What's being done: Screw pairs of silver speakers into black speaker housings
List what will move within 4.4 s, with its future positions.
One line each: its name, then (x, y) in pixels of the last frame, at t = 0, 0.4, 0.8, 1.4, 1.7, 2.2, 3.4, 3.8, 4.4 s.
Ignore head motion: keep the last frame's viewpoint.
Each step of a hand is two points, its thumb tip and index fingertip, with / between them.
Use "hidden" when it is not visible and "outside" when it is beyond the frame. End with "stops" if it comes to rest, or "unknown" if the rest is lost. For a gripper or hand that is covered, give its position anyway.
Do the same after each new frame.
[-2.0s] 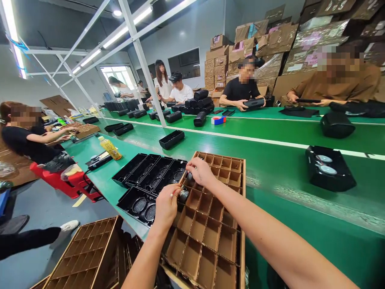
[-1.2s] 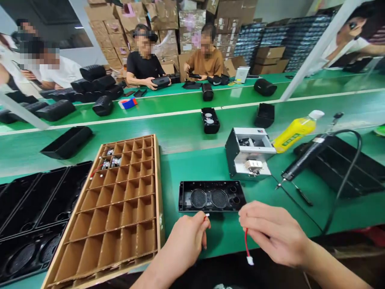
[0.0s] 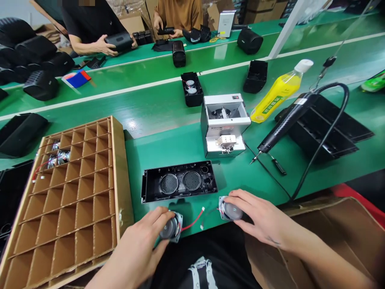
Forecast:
silver speaker with red wire: (171, 227) (157, 185) (169, 184) (172, 184) (172, 184) (171, 184) (171, 183) (170, 181) (178, 181)
silver speaker with red wire: (231, 209) (209, 178) (196, 181) (194, 182) (194, 182) (193, 182) (192, 182) (195, 180) (195, 180)
left hand: (161, 235)/(176, 217) (153, 194)/(156, 178) (163, 191)/(168, 179) (168, 191)/(169, 182) (165, 192)/(172, 179) (166, 190)/(169, 182) (167, 189)/(171, 180) (168, 189)/(176, 179) (184, 197)/(193, 177)
right hand: (239, 216)/(225, 203) (213, 186)/(205, 168) (197, 186)/(189, 174) (192, 186)/(185, 175) (191, 185)/(184, 175) (189, 183)/(184, 175) (191, 183)/(184, 176) (226, 169)/(223, 153) (295, 110)/(269, 108)

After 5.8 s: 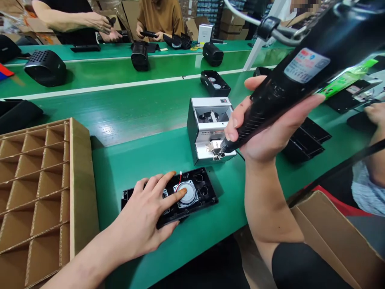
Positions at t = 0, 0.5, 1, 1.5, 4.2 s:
black electric screwdriver: (295, 84) (254, 101) (220, 114) (209, 118) (216, 140)
left hand: (173, 216)/(186, 192) (174, 218)/(187, 192) (175, 215)/(188, 191) (175, 214)/(188, 190) (170, 230)/(189, 200)

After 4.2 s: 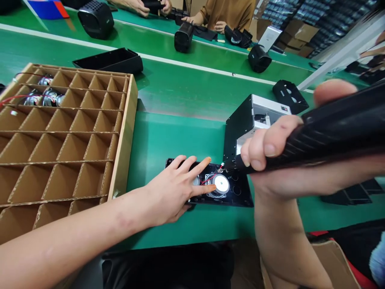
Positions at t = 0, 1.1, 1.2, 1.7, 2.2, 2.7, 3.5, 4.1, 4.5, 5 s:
black electric screwdriver: (319, 132) (277, 133) (281, 133) (277, 132) outside outside (342, 117) (294, 122) (284, 121) (269, 125)
left hand: (190, 206)/(217, 187) (190, 207)/(216, 187) (189, 205)/(215, 186) (189, 205)/(215, 187) (206, 211)/(226, 188) (193, 186)/(200, 175) (198, 189)/(204, 175) (198, 188)/(204, 174) stops

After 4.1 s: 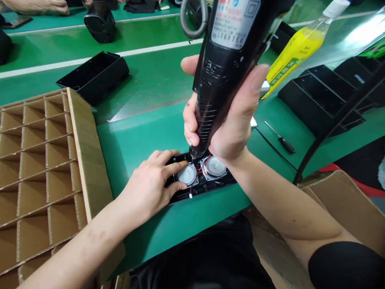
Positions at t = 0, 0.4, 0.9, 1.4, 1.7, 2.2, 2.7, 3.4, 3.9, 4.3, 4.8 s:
black electric screwdriver: (223, 64) (213, 70) (199, 83) hidden hidden outside outside hidden hidden hidden hidden
black speaker housing: (94, 77) (94, 77) (94, 77) (94, 77) (94, 77) (107, 54) (109, 92) (99, 130) (102, 142) stops
left hand: (184, 181)/(188, 164) (184, 180)/(188, 163) (182, 181)/(186, 163) (181, 181)/(187, 164) (161, 149)/(165, 134) (124, 94)/(117, 83) (136, 123)/(130, 124) (133, 169)/(128, 150) (164, 199)/(179, 176) (160, 205)/(180, 183) (163, 207)/(180, 182)

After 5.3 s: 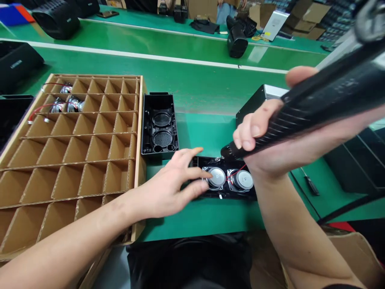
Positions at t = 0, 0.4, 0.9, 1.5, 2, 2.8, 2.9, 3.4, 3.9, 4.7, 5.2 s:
black electric screwdriver: (313, 104) (345, 116) (370, 105) outside (373, 106) (372, 105) (372, 104) (378, 105) (307, 103) (270, 111) (278, 110)
left hand: (203, 187)/(211, 176) (212, 169)/(213, 167) (215, 164)/(213, 168) (214, 168)/(213, 167) (218, 166)/(215, 169) (220, 171)/(211, 173) (221, 171)/(211, 173) (220, 174)/(213, 164) (208, 212)/(222, 174) (205, 202)/(222, 174) (208, 193)/(221, 173)

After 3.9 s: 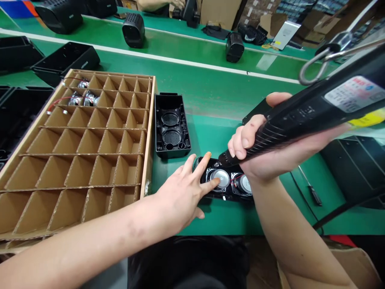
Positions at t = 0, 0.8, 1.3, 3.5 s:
black electric screwdriver: (310, 111) (271, 116) (279, 115) outside
left hand: (202, 216)/(220, 179) (200, 206)/(219, 179) (204, 197)/(219, 178) (223, 199)/(241, 182)
right hand: outside/(268, 97) (348, 108)/(244, 103) (326, 134)/(233, 120) unknown

